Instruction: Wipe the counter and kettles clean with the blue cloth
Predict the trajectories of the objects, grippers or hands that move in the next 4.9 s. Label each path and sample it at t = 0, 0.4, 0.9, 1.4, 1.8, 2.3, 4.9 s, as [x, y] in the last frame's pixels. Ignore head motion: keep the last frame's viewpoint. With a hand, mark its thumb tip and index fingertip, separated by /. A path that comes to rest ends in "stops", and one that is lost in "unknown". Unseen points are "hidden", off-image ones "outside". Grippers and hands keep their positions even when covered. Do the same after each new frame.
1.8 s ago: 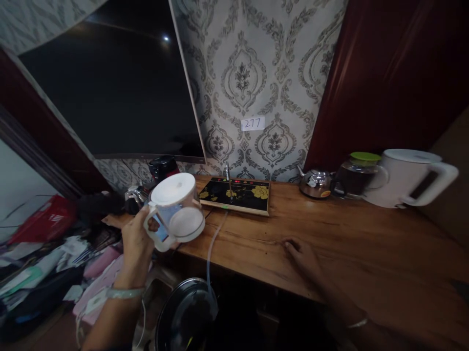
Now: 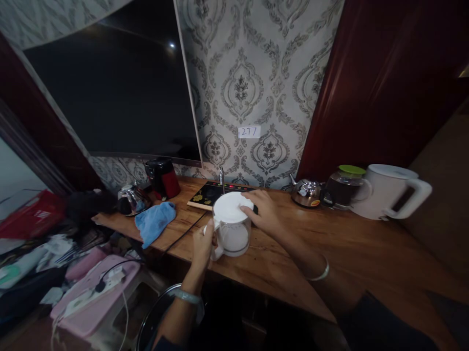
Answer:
round white lid with steel underside: [232, 206] [228, 206] [248, 191] [285, 235] [280, 248] [263, 260] [179, 219]
left hand: [213, 219]/[213, 238] [212, 221]/[213, 239] [213, 220]/[213, 240] [238, 243]/[234, 241] [255, 251]/[257, 251] [242, 255]/[245, 253] unknown
right hand: [241, 206]/[239, 196] [231, 206]/[234, 201] [250, 188]/[253, 191] [292, 230]/[278, 225] [290, 239]/[273, 239] [274, 255]/[258, 249] [283, 261]/[285, 259]

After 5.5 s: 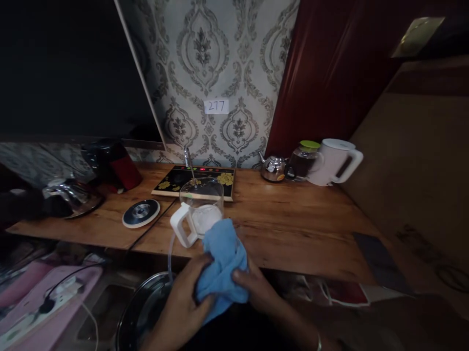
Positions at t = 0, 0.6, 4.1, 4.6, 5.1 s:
glass kettle with white handle: [201, 210] [201, 210] [206, 206] [182, 225] [133, 264]
blue cloth: [222, 266] [237, 237] [256, 225] [256, 224] [233, 233]
left hand: [208, 291]/[209, 264] [181, 226]/[172, 217] [186, 216]/[183, 218] unknown
right hand: [236, 273]/[228, 235] [225, 263]/[217, 246] [245, 231]/[242, 216] [242, 225]/[242, 211] [222, 224]/[218, 212]

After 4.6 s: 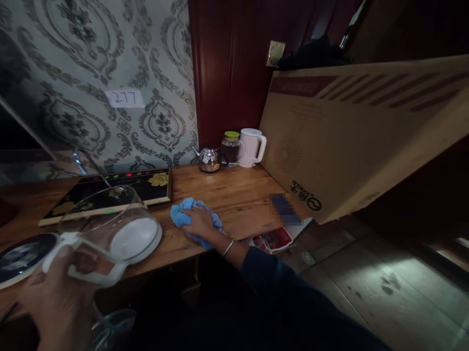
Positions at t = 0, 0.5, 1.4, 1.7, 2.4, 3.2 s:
glass kettle with white handle: [73, 254] outside outside outside outside outside
blue cloth: [195, 219] [173, 238] [189, 233] [152, 219] [142, 232] [97, 275]
right hand: [181, 226]/[180, 212] [158, 233]/[151, 222] [180, 230]/[174, 221] [142, 223]/[131, 210] [129, 248]/[118, 238] [79, 293]/[69, 271]

